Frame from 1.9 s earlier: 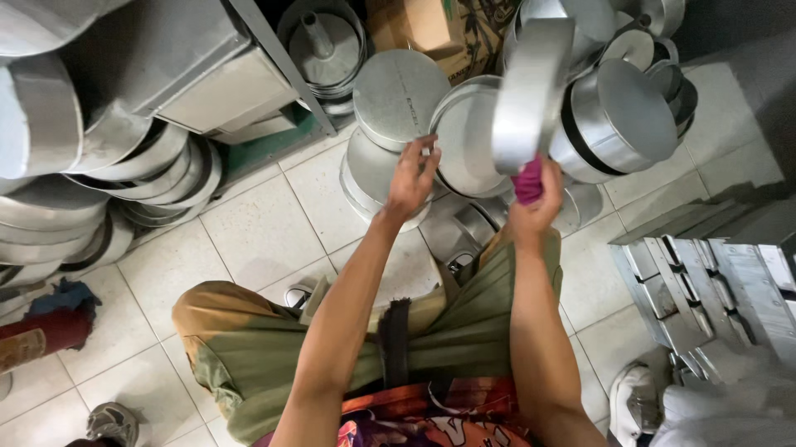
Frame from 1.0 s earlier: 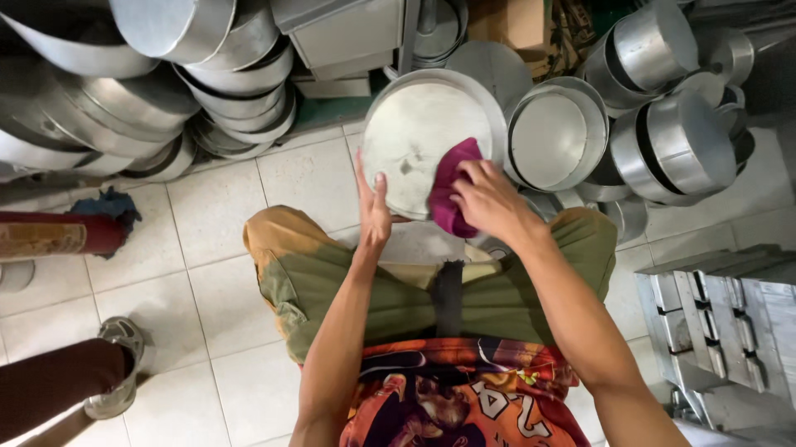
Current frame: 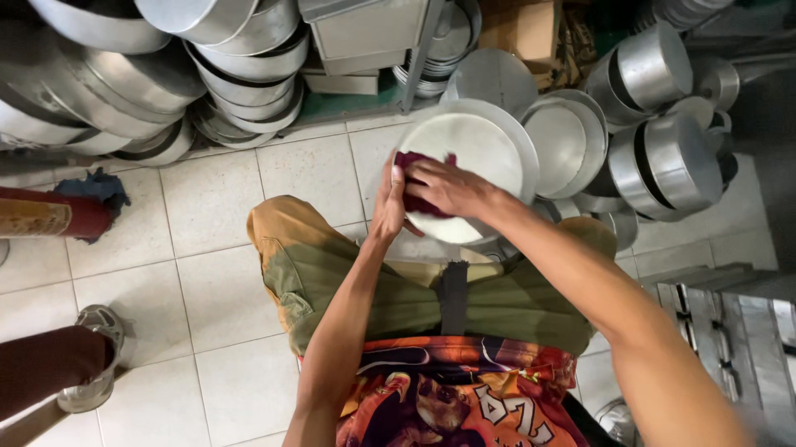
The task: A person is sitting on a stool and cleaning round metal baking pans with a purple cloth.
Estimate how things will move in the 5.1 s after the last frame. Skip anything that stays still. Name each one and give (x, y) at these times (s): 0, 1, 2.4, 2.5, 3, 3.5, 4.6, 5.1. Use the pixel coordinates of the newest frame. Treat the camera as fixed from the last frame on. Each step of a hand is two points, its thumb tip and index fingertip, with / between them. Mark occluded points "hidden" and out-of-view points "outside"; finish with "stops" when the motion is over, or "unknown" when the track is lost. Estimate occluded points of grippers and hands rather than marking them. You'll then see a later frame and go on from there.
round metal baking pan: (465, 171) (460, 156) (452, 148) (451, 150) (450, 160) (449, 145) (454, 145) (447, 149)
purple cloth: (423, 183) (412, 166) (456, 191) (438, 199) (479, 121) (432, 184) (475, 157) (483, 141)
left hand: (391, 169)/(387, 147) (397, 170)/(385, 139) (390, 174)/(375, 146) (390, 175)/(376, 148) (395, 176)/(377, 146) (410, 198)/(388, 157) (404, 200)/(379, 153) (403, 183)/(380, 140)
right hand: (408, 199)/(402, 191) (412, 175)/(402, 163) (460, 204)/(455, 178) (431, 209)/(427, 188) (463, 132)/(461, 125) (441, 168)/(436, 152) (444, 192)/(456, 174) (467, 178)/(476, 162)

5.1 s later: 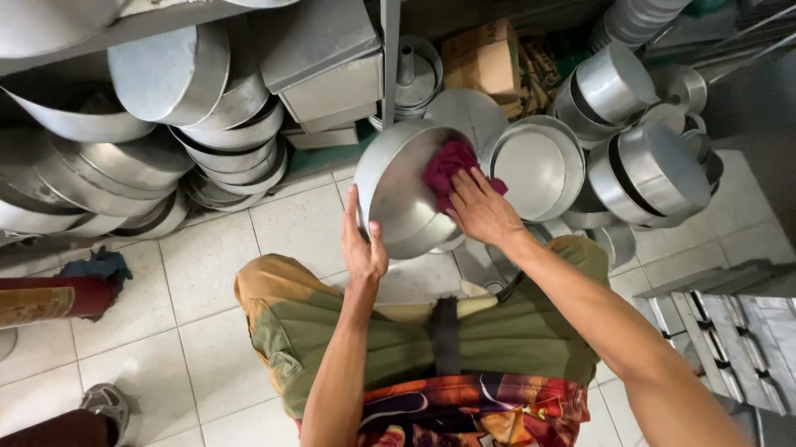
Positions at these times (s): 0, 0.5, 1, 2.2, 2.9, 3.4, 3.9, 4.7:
round metal baking pan: (414, 189) (403, 191) (413, 193) (396, 153) (406, 177) (421, 187) (417, 181) (425, 176)
purple cloth: (455, 174) (436, 201) (414, 244) (427, 194) (395, 224) (402, 229) (408, 226) (453, 202)
left hand: (375, 226)/(350, 188) (355, 213)/(337, 186) (367, 204)/(352, 181) (343, 199)/(338, 201) (350, 208)/(337, 200) (362, 211)/(355, 205) (369, 204)/(359, 205) (375, 213)/(373, 203)
right hand: (444, 211)/(452, 194) (422, 238)/(431, 228) (404, 279)/(400, 256) (424, 227)/(415, 219) (405, 265)/(377, 235) (392, 276)/(376, 234) (397, 269)/(388, 239) (448, 250)/(437, 227)

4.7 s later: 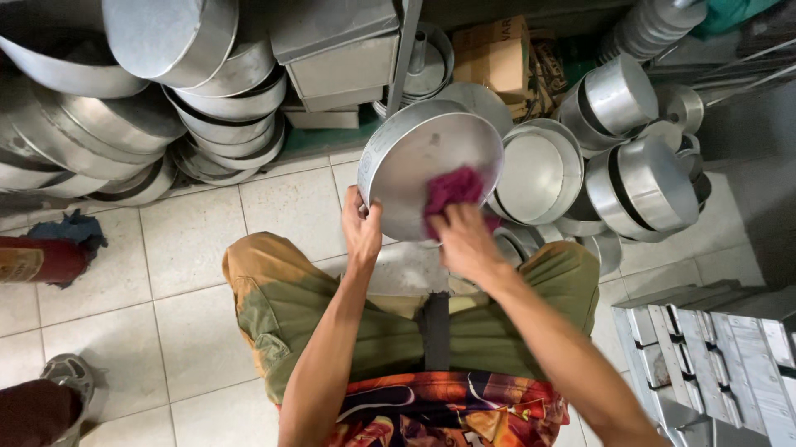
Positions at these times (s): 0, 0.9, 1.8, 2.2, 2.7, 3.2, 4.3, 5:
round metal baking pan: (430, 170) (416, 169) (421, 201) (421, 211) (422, 209) (430, 192) (440, 201) (428, 210)
purple cloth: (455, 199) (450, 228) (536, 157) (427, 188) (439, 164) (476, 173) (502, 200) (476, 183)
left hand: (376, 203)/(375, 192) (353, 189)/(358, 179) (362, 171)/(370, 191) (394, 188)/(397, 212) (385, 181)/(389, 226) (367, 176)/(374, 222) (391, 191)/(397, 187) (379, 179)/(382, 223)
right hand: (445, 248)/(436, 223) (441, 212)/(444, 215) (555, 144)/(550, 154) (395, 218)/(383, 191) (443, 200)/(420, 182) (504, 178)/(485, 151) (485, 179)/(475, 178) (502, 173)/(478, 150)

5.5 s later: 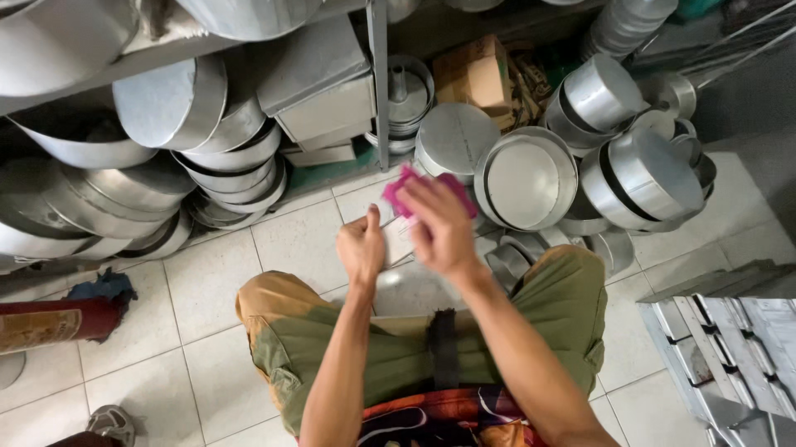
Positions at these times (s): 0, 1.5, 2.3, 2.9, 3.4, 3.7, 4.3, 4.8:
purple cloth: (427, 196) (458, 194) (424, 208) (431, 201) (489, 247) (477, 234) (441, 205) (438, 208)
left hand: (374, 211)/(381, 242) (395, 199)/(399, 241) (377, 211)/(387, 238) (373, 218)/(380, 250) (341, 220)/(354, 241) (413, 212)/(399, 242) (384, 208)/(388, 245) (376, 214)/(381, 252)
right hand: (403, 215)/(386, 188) (424, 224)/(417, 191) (400, 238)/(386, 216) (411, 235)/(397, 217) (475, 184)/(470, 184) (462, 188)/(461, 198) (439, 209)/(428, 191) (432, 213)/(426, 202)

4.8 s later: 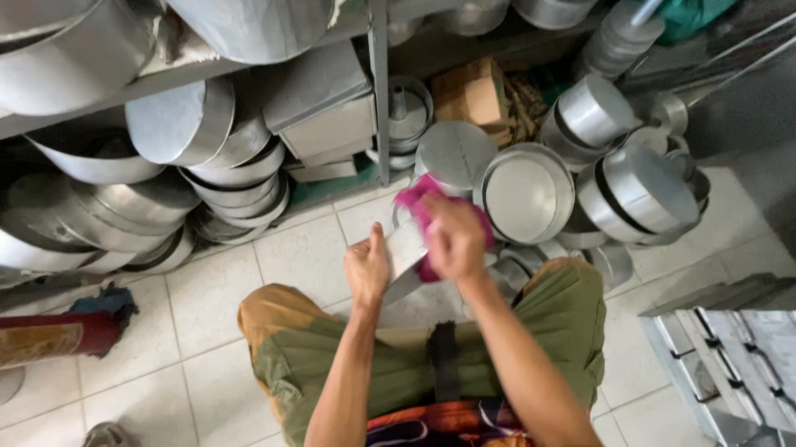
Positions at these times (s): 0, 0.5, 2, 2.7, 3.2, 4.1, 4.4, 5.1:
round metal baking pan: (415, 243) (413, 240) (437, 216) (436, 234) (427, 233) (413, 236) (398, 230) (420, 237)
purple cloth: (438, 221) (441, 208) (405, 235) (453, 194) (443, 211) (444, 216) (422, 204) (448, 201)
left hand: (377, 227)/(382, 264) (378, 222)/(384, 255) (392, 250)/(374, 238) (368, 220)/(385, 235) (367, 219)/(390, 237) (343, 236)/(368, 239) (331, 243)/(359, 229) (347, 232)/(378, 232)
right hand: (431, 226)/(425, 215) (428, 227)/(414, 209) (379, 276)/(354, 249) (423, 198)/(418, 162) (414, 233)/(401, 199) (406, 235)/(400, 200) (396, 225)/(380, 194) (419, 209)/(406, 174)

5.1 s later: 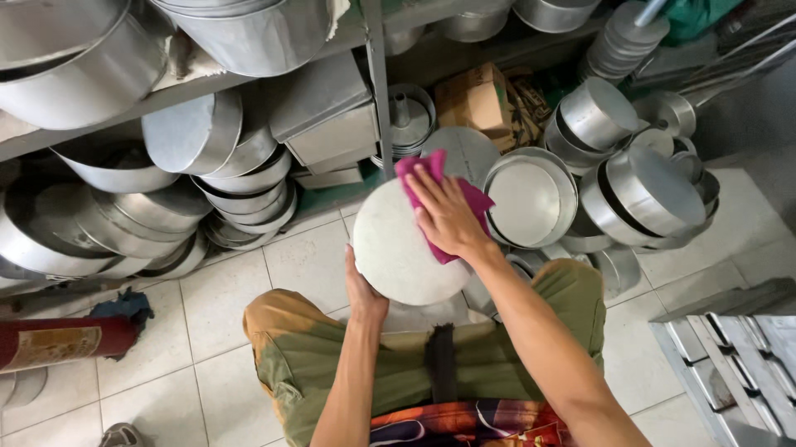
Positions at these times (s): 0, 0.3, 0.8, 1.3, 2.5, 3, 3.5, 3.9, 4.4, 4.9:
round metal baking pan: (417, 240) (410, 226) (407, 232) (364, 230) (346, 266) (333, 269) stops
purple cloth: (444, 204) (400, 242) (458, 244) (458, 257) (429, 267) (425, 270) (429, 270) (484, 229) (566, 224) (564, 222)
left hand: (346, 235)/(377, 235) (351, 227)/(375, 242) (341, 242)/(368, 245) (391, 254)/(377, 245) (365, 299)/(367, 306) (358, 307)/(353, 311) (376, 295)/(374, 298) (430, 251)/(434, 248) (509, 243)/(513, 235) (497, 246)/(488, 247)
right hand: (417, 212)/(403, 178) (378, 276)/(360, 247) (464, 216)/(468, 204) (461, 233)/(469, 230) (427, 251)/(428, 248) (418, 255)/(423, 252) (424, 253)/(426, 250) (486, 221)/(484, 203) (592, 211)/(594, 207) (590, 210)/(593, 207)

